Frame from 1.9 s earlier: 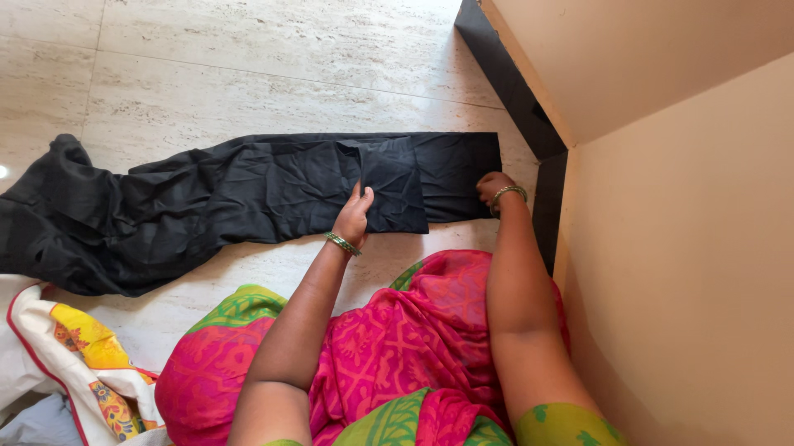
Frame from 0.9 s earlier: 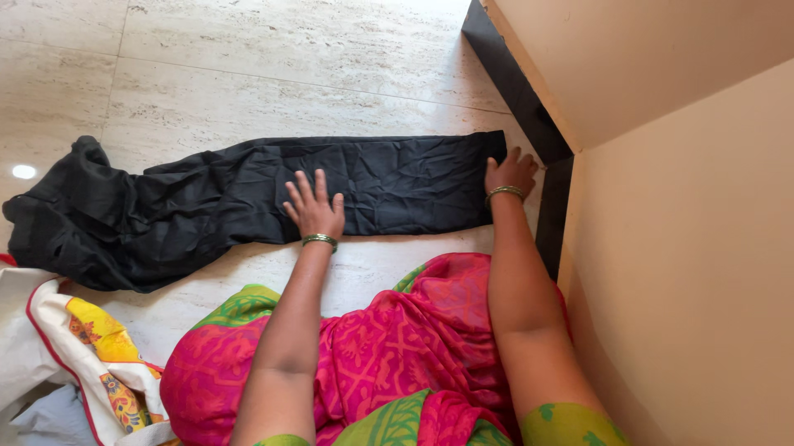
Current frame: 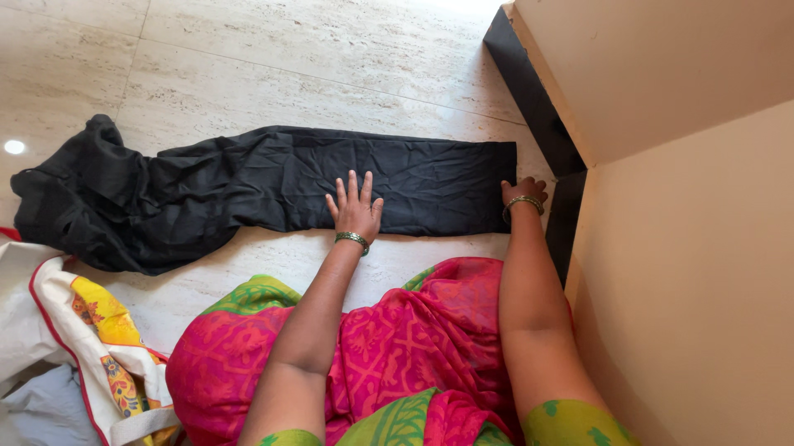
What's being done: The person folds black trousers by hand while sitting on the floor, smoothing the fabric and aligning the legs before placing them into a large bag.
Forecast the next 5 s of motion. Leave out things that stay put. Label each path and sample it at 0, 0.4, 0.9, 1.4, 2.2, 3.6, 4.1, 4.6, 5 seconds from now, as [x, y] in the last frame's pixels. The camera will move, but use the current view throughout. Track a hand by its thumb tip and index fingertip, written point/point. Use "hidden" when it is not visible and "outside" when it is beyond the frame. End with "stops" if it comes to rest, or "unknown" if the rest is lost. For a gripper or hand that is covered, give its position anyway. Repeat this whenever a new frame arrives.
black trousers: [263, 183] [272, 184] [261, 207] [250, 210] [237, 214] [243, 217] [236, 211] [229, 214] [227, 210]
left hand: [381, 201]/[369, 174] [393, 274]/[379, 243] [399, 269]/[389, 243] [398, 269]/[390, 243] [397, 269]/[390, 246] [397, 262]/[388, 240] [395, 260]/[388, 239] [378, 255]/[360, 236] [369, 254]/[352, 234]
right hand: [501, 183]/[529, 181] [501, 202]/[521, 199] [539, 201]/[557, 183] [485, 208]/[485, 190] [416, 218]/[425, 213] [478, 208]/[492, 198] [421, 199]/[436, 192] [367, 207]/[376, 202] [382, 193]/[391, 174]

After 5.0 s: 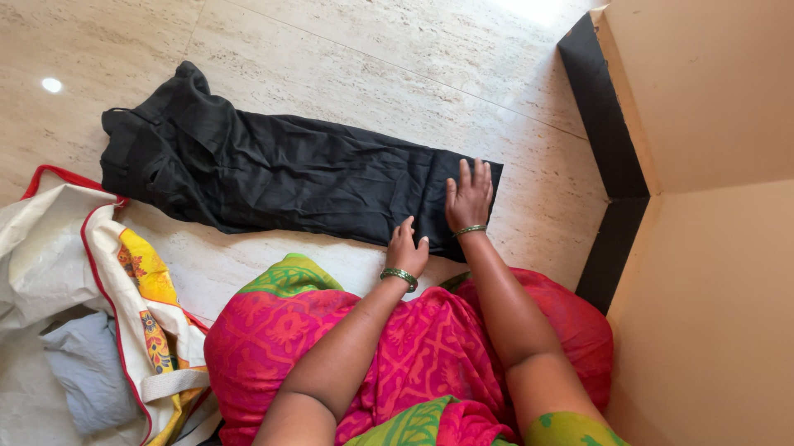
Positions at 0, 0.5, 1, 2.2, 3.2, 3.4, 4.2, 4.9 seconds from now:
black trousers: [298, 173] [300, 174] [301, 179] [295, 178] [296, 177] [293, 177] [295, 174] [317, 183]
left hand: [425, 240]/[410, 217] [439, 280]/[445, 245] [436, 253]/[435, 243] [439, 239]/[434, 232] [411, 251]/[401, 233] [420, 235]/[415, 221] [444, 251]/[434, 217] [466, 247]/[460, 222]
right hand: [451, 181]/[462, 164] [428, 194]/[439, 169] [504, 201]/[508, 196] [467, 232]/[465, 222] [454, 263]/[442, 247] [460, 228]/[459, 226] [471, 198]/[498, 184] [486, 213]/[498, 205]

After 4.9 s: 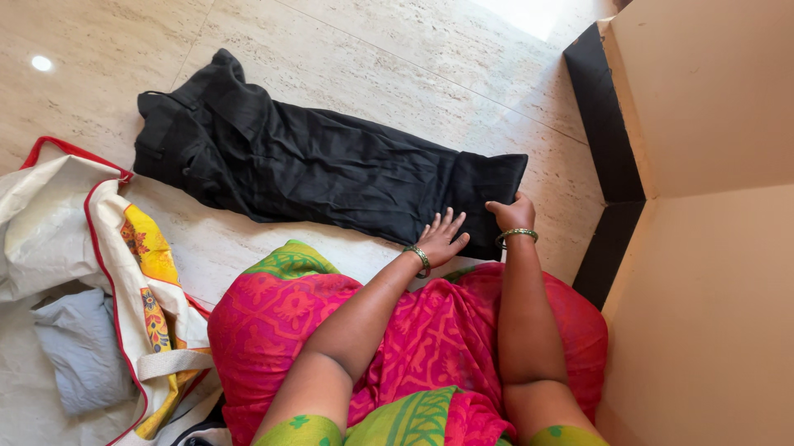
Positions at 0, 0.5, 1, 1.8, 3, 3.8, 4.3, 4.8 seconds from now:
black trousers: [323, 167] [316, 172] [314, 170] [315, 171] [318, 172] [318, 173] [362, 186] [347, 183]
left hand: [468, 237]/[462, 213] [423, 189]/[426, 179] [411, 202]/[392, 175] [410, 201]/[397, 177] [419, 212]/[408, 185] [432, 232]/[418, 204] [459, 226]/[459, 211] [417, 193]/[418, 192]
right hand: [489, 205]/[500, 198] [435, 200]/[451, 180] [437, 184]/[447, 168] unknown

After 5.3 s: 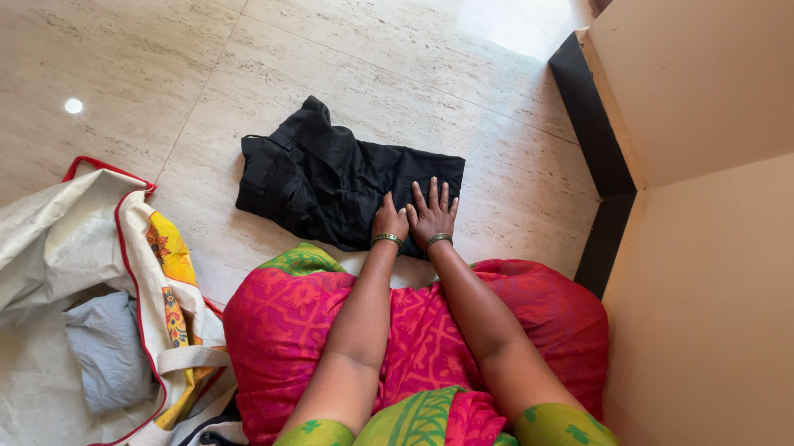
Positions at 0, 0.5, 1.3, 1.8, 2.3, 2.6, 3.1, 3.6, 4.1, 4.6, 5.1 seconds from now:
left hand: [405, 209]/[389, 193] [412, 214]/[401, 193] [294, 156]/[264, 142] [280, 142]/[273, 146] [246, 149]/[250, 153] [270, 157]/[264, 171] [239, 137]/[227, 130] [357, 192]/[346, 167] [337, 181]/[317, 155] [317, 156]/[298, 135] [305, 152]/[290, 138]
right hand: [408, 206]/[416, 182] [409, 212]/[412, 184] [428, 207]/[427, 183] [420, 203]/[429, 180] stops

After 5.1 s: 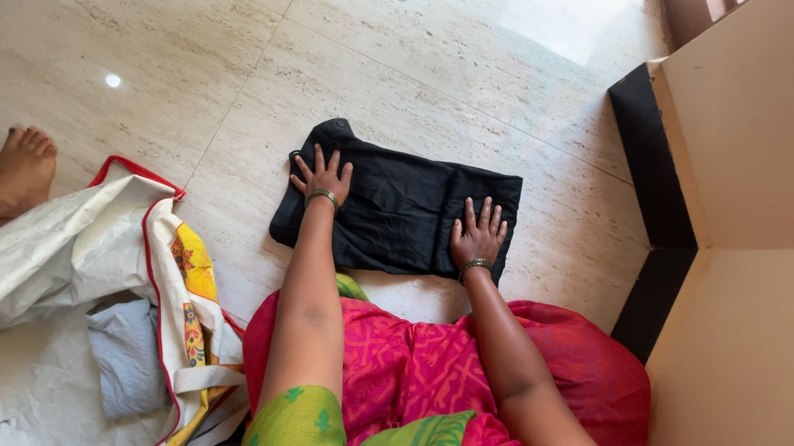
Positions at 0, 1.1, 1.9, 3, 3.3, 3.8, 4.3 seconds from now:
black trousers: [393, 208] [400, 209] [410, 220] [419, 220] [423, 220] [454, 225] [450, 225]
left hand: [350, 166]/[335, 150] [335, 170]/[316, 161] [393, 228]/[391, 225] [439, 253]/[419, 234] [446, 257]/[440, 237] [444, 257]/[437, 237] [437, 266]/[433, 234]
right hand: [458, 221]/[470, 198] [474, 212]/[488, 194] [501, 246]/[513, 237] [475, 233]/[475, 221] [479, 227]/[488, 218] [595, 264]/[612, 247] [510, 246]/[534, 219]

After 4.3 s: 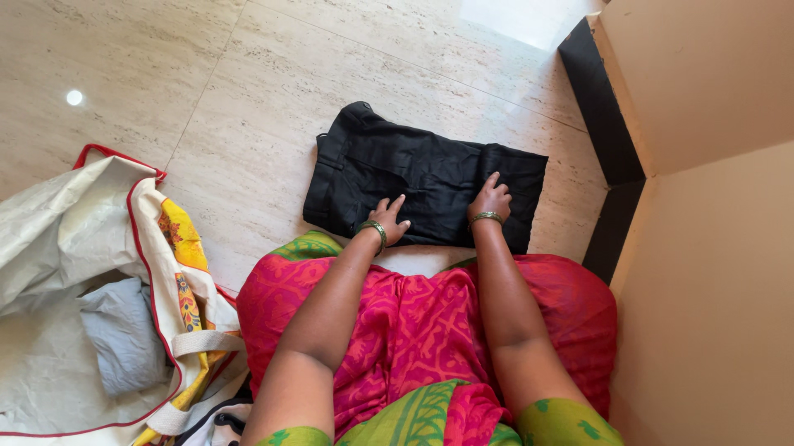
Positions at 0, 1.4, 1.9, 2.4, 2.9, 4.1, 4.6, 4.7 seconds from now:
black trousers: [418, 183] [391, 176] [375, 171] [374, 169] [378, 170] [350, 163] stops
left hand: [408, 224]/[402, 194] [398, 203]/[392, 178] [356, 191]/[342, 167] [397, 198]/[387, 172] [399, 197]/[389, 171] [406, 191]/[393, 164] [408, 201]/[395, 172] [408, 201]/[395, 172]
right hand: [479, 200]/[500, 171] [494, 191]/[517, 157] [606, 180]/[634, 164] [513, 185]/[538, 167] [598, 180]/[604, 169] [517, 182]/[556, 155] [568, 180]/[575, 167] [585, 176]/[587, 168]

